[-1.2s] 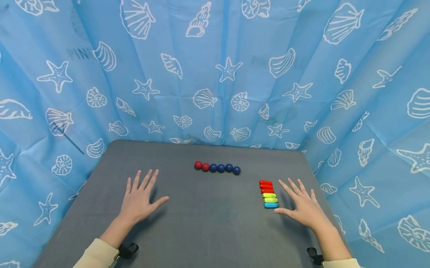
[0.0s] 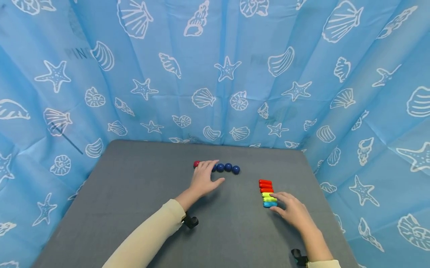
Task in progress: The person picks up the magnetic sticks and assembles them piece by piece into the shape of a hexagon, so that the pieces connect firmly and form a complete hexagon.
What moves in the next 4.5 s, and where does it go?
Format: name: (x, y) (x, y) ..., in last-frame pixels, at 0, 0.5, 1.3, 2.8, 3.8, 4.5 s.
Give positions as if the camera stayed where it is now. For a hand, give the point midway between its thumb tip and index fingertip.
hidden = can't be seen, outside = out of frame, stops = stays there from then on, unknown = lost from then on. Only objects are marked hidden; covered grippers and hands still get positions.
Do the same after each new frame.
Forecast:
dark blue magnetic ball: (236, 170) (236, 170) (237, 171) (212, 194) (198, 204) (199, 205)
light blue magnetic stick: (270, 205) (270, 205) (270, 204) (270, 206) (239, 200) (213, 204)
left hand: (225, 170) (239, 170) (243, 169) (219, 193) (205, 204) (207, 204)
right hand: (275, 202) (274, 205) (275, 205) (274, 207) (242, 203) (216, 204)

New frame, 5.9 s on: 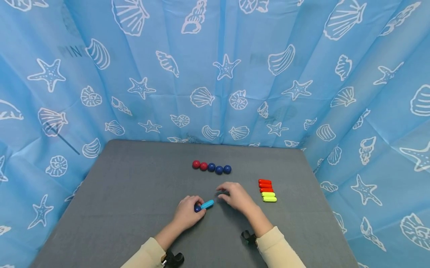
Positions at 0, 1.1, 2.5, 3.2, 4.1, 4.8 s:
dark blue magnetic ball: (198, 208) (197, 206) (195, 208) (195, 209) (196, 228) (196, 228)
light blue magnetic stick: (207, 204) (204, 203) (203, 205) (204, 205) (202, 216) (201, 216)
dark blue magnetic ball: (227, 170) (230, 171) (217, 197) (212, 198) (207, 202) (206, 203)
right hand: (222, 193) (231, 170) (221, 197) (216, 197) (214, 200) (235, 196)

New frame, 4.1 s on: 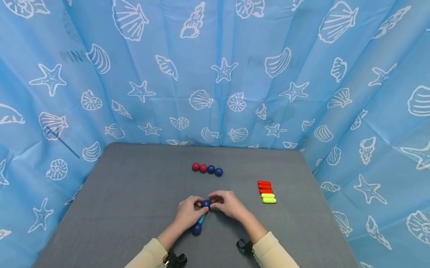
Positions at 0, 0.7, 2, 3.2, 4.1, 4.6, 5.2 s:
yellow magnetic stick: (269, 200) (269, 200) (269, 200) (269, 200) (226, 200) (219, 202) (213, 205)
right hand: (213, 201) (234, 197) (272, 198) (272, 202) (228, 201) (221, 202) (217, 206)

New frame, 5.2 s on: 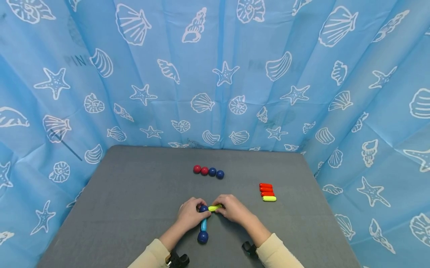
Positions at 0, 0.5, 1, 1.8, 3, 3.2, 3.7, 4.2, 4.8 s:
dark blue magnetic ball: (202, 237) (207, 240) (206, 242) (206, 241) (207, 242) (206, 241) (206, 242) (212, 244) (212, 245)
dark blue magnetic ball: (220, 174) (220, 174) (220, 174) (220, 174) (224, 187) (223, 191) (220, 201) (217, 201) (212, 202)
right hand: (218, 208) (220, 208) (218, 203) (224, 172) (227, 187) (227, 191) (225, 201) stops

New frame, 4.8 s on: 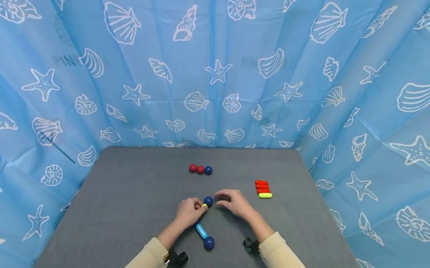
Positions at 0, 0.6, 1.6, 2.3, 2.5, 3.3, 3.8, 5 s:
dark blue magnetic ball: (209, 243) (209, 244) (210, 242) (208, 244) (208, 245) (212, 245) (212, 244) (219, 244)
light blue magnetic stick: (201, 231) (201, 232) (200, 231) (200, 232) (200, 233) (202, 235) (202, 235) (207, 238)
dark blue magnetic ball: hidden hidden (191, 224) (191, 226) (191, 226) (191, 228) (191, 228) (194, 234)
yellow magnetic stick: (204, 207) (203, 207) hidden (200, 208) (201, 208) (198, 213) (197, 217) (197, 220)
dark blue magnetic ball: (208, 201) (208, 202) (204, 201) (206, 202) (206, 203) (201, 204) stops
yellow magnetic stick: (265, 195) (265, 195) (265, 195) (266, 199) (259, 197) (227, 196) (215, 199) (208, 202)
right hand: (220, 199) (240, 198) (270, 198) (269, 201) (262, 199) (229, 197) (218, 200) (217, 199)

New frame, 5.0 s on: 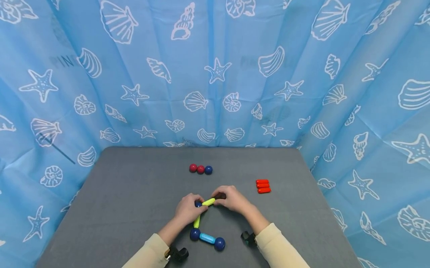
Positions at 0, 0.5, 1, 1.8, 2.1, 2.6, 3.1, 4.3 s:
dark blue magnetic ball: (195, 234) (194, 236) (194, 236) (194, 236) (194, 236) (194, 236) (194, 237) (198, 247)
yellow magnetic stick: (197, 220) (196, 222) (196, 222) (196, 222) (196, 222) (195, 222) (195, 223) (195, 232)
dark blue magnetic ball: (208, 170) (208, 170) (208, 170) (216, 176) (218, 181) (221, 191) (216, 198) (207, 202)
right hand: (217, 199) (219, 174) (210, 169) (217, 176) (220, 181) (224, 191) (219, 198) (234, 194)

